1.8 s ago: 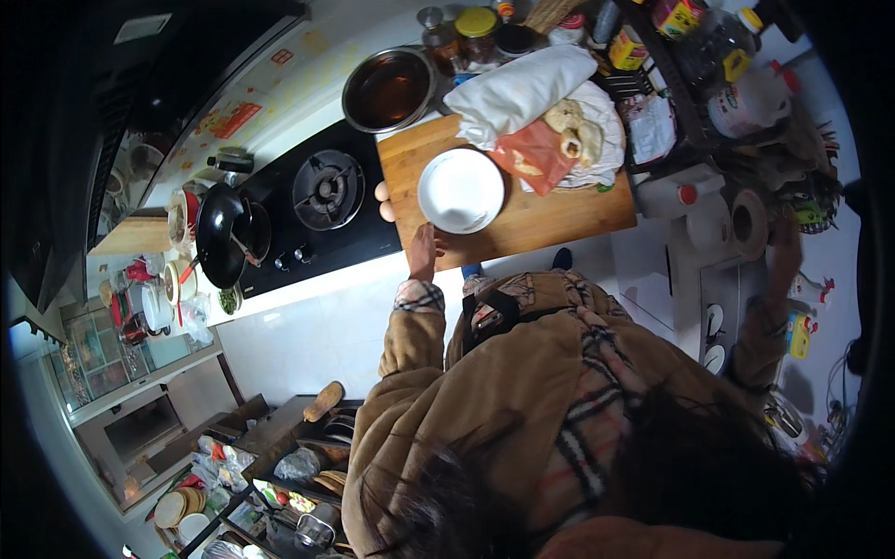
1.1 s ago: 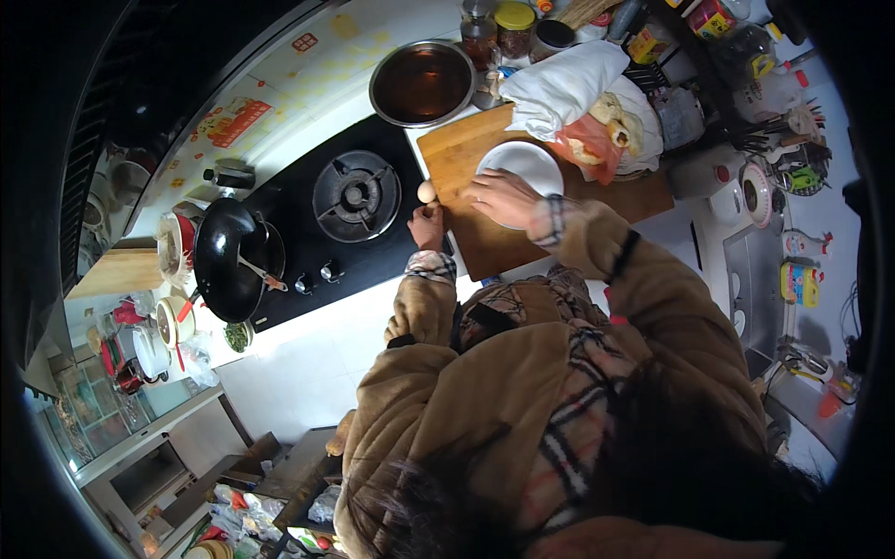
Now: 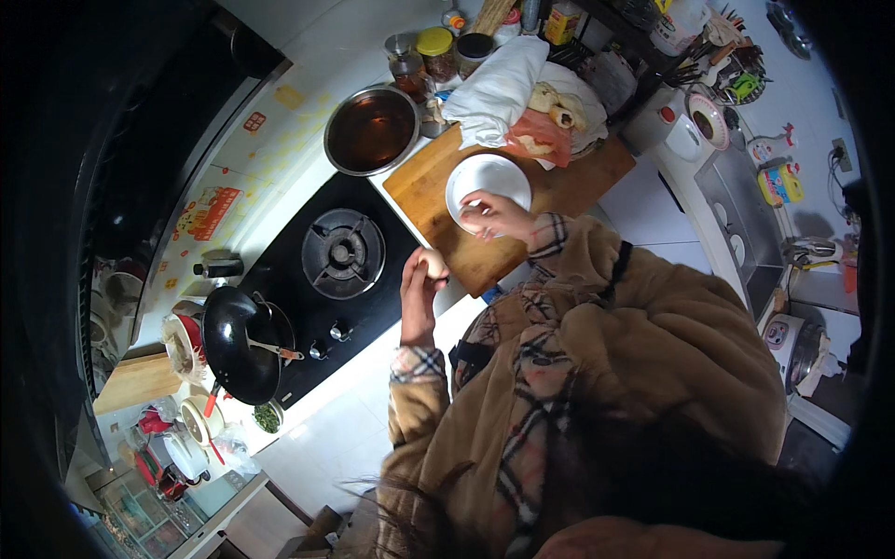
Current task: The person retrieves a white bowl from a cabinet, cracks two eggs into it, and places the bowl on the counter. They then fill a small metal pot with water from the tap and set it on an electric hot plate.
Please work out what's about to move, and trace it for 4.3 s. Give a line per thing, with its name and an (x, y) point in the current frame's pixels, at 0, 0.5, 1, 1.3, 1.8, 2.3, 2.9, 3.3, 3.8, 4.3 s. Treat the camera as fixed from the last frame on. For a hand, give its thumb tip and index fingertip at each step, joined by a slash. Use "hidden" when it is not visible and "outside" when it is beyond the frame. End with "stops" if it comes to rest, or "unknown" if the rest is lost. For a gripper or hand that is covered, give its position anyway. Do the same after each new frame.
brown egg: (434, 264) (488, 206) (480, 200) (480, 200) (477, 197) (464, 191) hidden hidden hidden hidden
brown egg: (473, 212) (507, 193) (508, 173) (502, 175) (496, 177) (492, 178) (483, 183) stops
left hand: (422, 264)/(424, 250) (479, 204)/(483, 194) (471, 201)/(474, 196) (471, 200)/(474, 196) (468, 197)/(471, 192) (477, 186)/(471, 177) (482, 196)/(471, 179) (483, 196)/(472, 178) (480, 198)/(475, 180) (479, 200)/(475, 185)
right hand: (463, 217)/(459, 210) (507, 205)/(500, 178) (508, 188)/(503, 163) (502, 191)/(497, 166) (496, 189)/(488, 168) (488, 170)/(488, 168) (487, 192)/(485, 171) (488, 191)/(495, 172) stops

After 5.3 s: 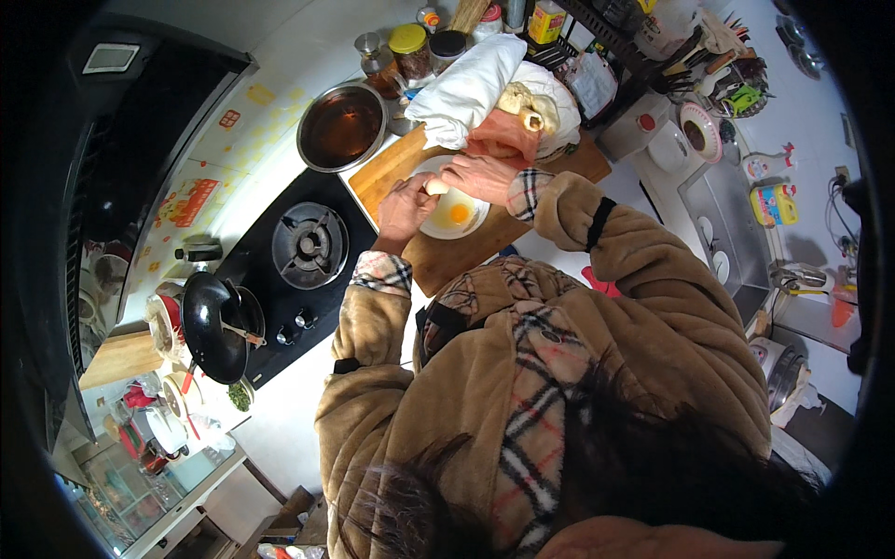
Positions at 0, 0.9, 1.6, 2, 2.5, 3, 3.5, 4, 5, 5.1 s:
brown egg: hidden hidden hidden (430, 220) (423, 216) (416, 212) (409, 208) (409, 200) (448, 210) (453, 218)
brown egg: (436, 184) (425, 194) (430, 200) (449, 192) (446, 196) (451, 189) (604, 232) (644, 399) hidden hidden
left hand: (437, 198)/(432, 178) (427, 202)/(417, 186) (430, 209)/(421, 197) (435, 201)/(437, 198) (438, 199)/(433, 202) (420, 185)/(417, 190) (405, 184)/(416, 194) (412, 184)/(417, 185) (435, 206)/(447, 194) (444, 213)/(451, 201)
right hand: (457, 183)/(447, 175) (464, 185)/(456, 176) (468, 194)/(460, 183) (456, 197)/(456, 179) (452, 203)/(449, 183) (451, 197)/(446, 178) (606, 242)/(612, 230) (651, 396)/(645, 402) (536, 232)/(539, 216) (498, 229)/(501, 205)

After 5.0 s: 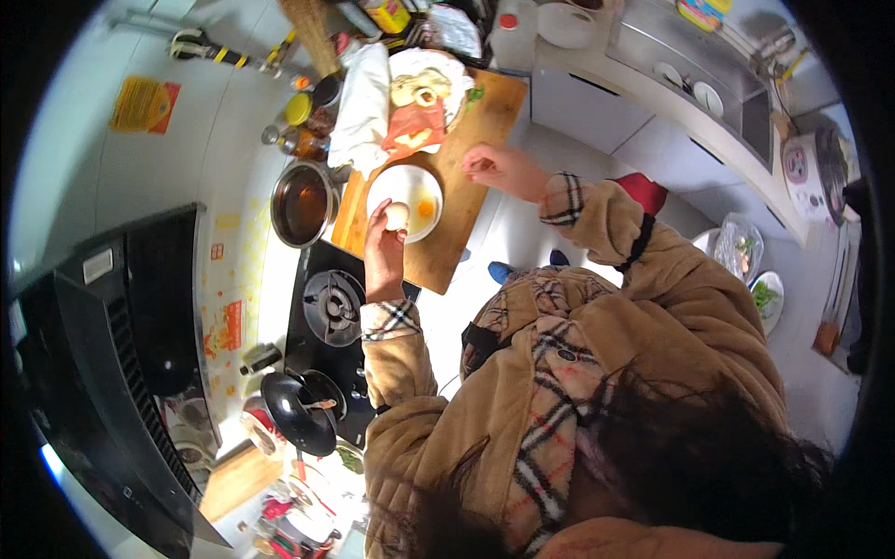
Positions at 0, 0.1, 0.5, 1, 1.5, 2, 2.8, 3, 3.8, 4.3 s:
brown egg: (396, 215) (400, 219) (395, 232) (401, 217) (409, 177) (389, 192) (390, 195) (387, 197) (399, 202) (402, 201)
left hand: (381, 219)/(388, 203) (388, 220)/(392, 207) (401, 236)/(396, 222) (402, 224)/(396, 204) (387, 252)/(395, 250) (420, 236)/(425, 234) (422, 236)/(426, 235) (412, 240)/(406, 238) (406, 207)/(395, 202) (407, 208)/(398, 202)
right hand: (469, 183)/(465, 169) (435, 203)/(427, 183) (403, 231)/(399, 220) (405, 211)/(402, 215) (412, 186)/(403, 171) (398, 197)/(382, 189) (402, 199)/(383, 194) (398, 201)/(381, 194) (407, 210)/(393, 197) (405, 206)/(395, 194)

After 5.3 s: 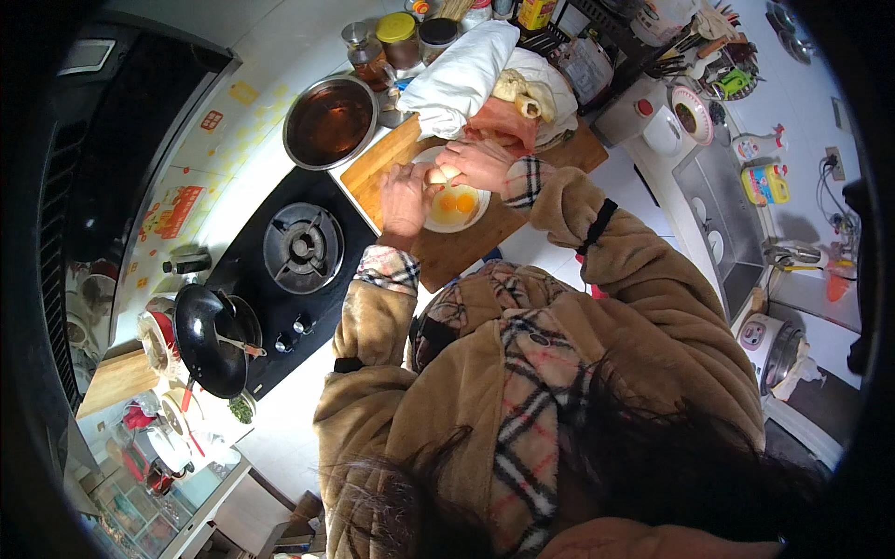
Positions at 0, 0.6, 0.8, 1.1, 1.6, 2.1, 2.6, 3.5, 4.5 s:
brown egg: (442, 173) (449, 168) (450, 164) (453, 180) (457, 192) (448, 182) (435, 169) (648, 293) hidden
left hand: (438, 188)/(430, 168) (426, 187)/(418, 165) (427, 188)/(416, 168) (437, 201)/(427, 183) (434, 209)/(425, 193) (427, 193)/(420, 171) (430, 182)/(423, 157) (381, 196)/(385, 186) (472, 196)/(473, 181)
right hand: (455, 184)/(445, 165) (455, 181)/(451, 156) (455, 182)/(455, 158) (457, 193)/(455, 172) (461, 203)/(457, 185) (452, 196)/(445, 174) (437, 188)/(432, 159) (643, 289)/(651, 287) (682, 329)/(691, 326)

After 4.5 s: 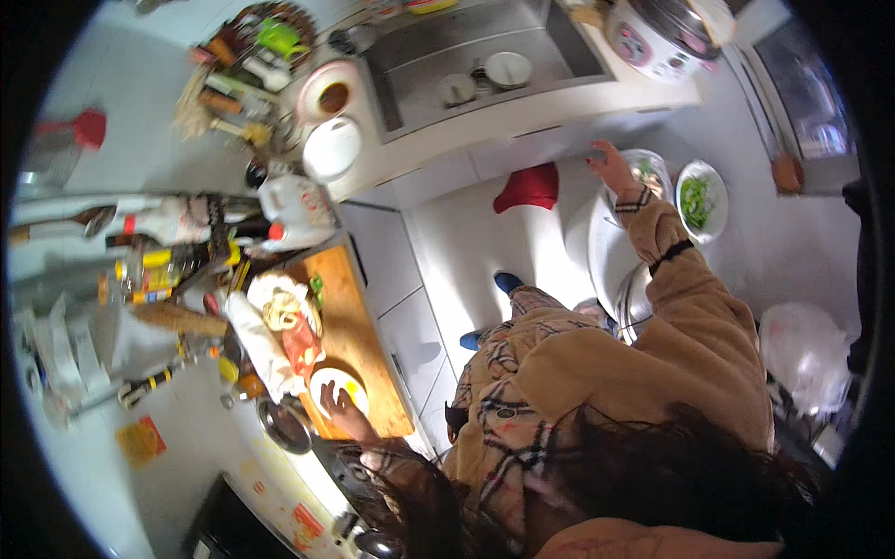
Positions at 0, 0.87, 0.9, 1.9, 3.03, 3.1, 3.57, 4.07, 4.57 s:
white cloth: outside outside outside outside (376, 109) (380, 117) (352, 129) (382, 109) (390, 129)
left hand: (341, 392)/(332, 384) (355, 397)/(348, 388) (353, 393)/(347, 384) (360, 211)/(357, 196) (343, 109)/(347, 99) (339, 114)/(339, 108) (320, 128)/(318, 120) (386, 146)/(368, 119) (383, 136)/(388, 113)
right hand: (588, 161)/(592, 143) (449, 212)/(448, 180) (454, 211)/(452, 179) outside (334, 127)/(334, 112) (333, 134)/(335, 113) (330, 153)/(331, 141) (320, 109)/(324, 100) (367, 93)/(356, 84)

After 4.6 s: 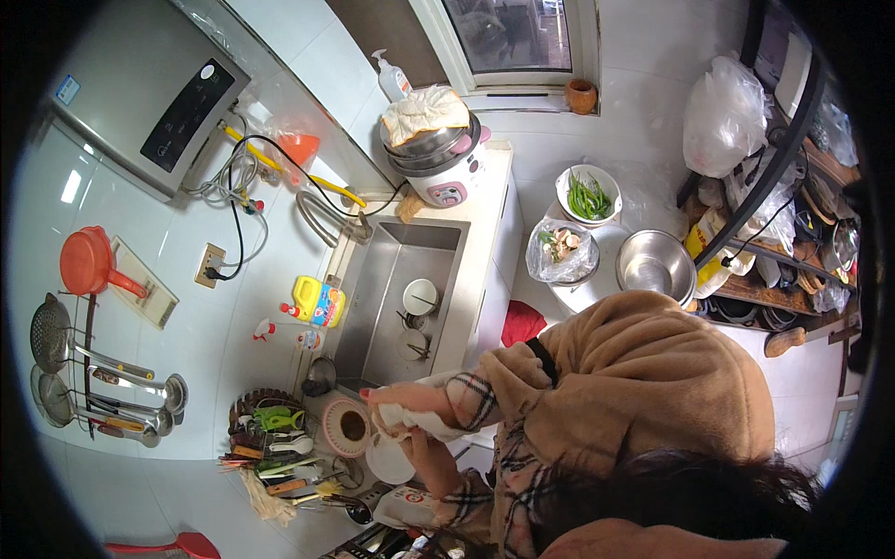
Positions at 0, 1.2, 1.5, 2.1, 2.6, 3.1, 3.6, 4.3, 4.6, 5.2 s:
white cloth: (413, 415) (412, 425) (392, 392) (285, 241) (319, 211) (319, 211) (319, 211) hidden hidden hidden
left hand: (417, 425)/(403, 409) (395, 436)/(379, 431) (409, 453)/(383, 444) (457, 483)/(446, 475) (472, 490)/(462, 483) (518, 487)/(503, 480) (602, 471)/(590, 469) (702, 508)/(690, 515) (739, 520)/(731, 527) (795, 476)/(792, 484)
right hand: (389, 419)/(376, 418) (430, 397)/(413, 394) (383, 360)/(353, 374) (279, 203)/(259, 203) (382, 194)/(382, 193) (442, 292)/(432, 291) (508, 257)/(498, 265) (559, 413)/(563, 427) outside unknown

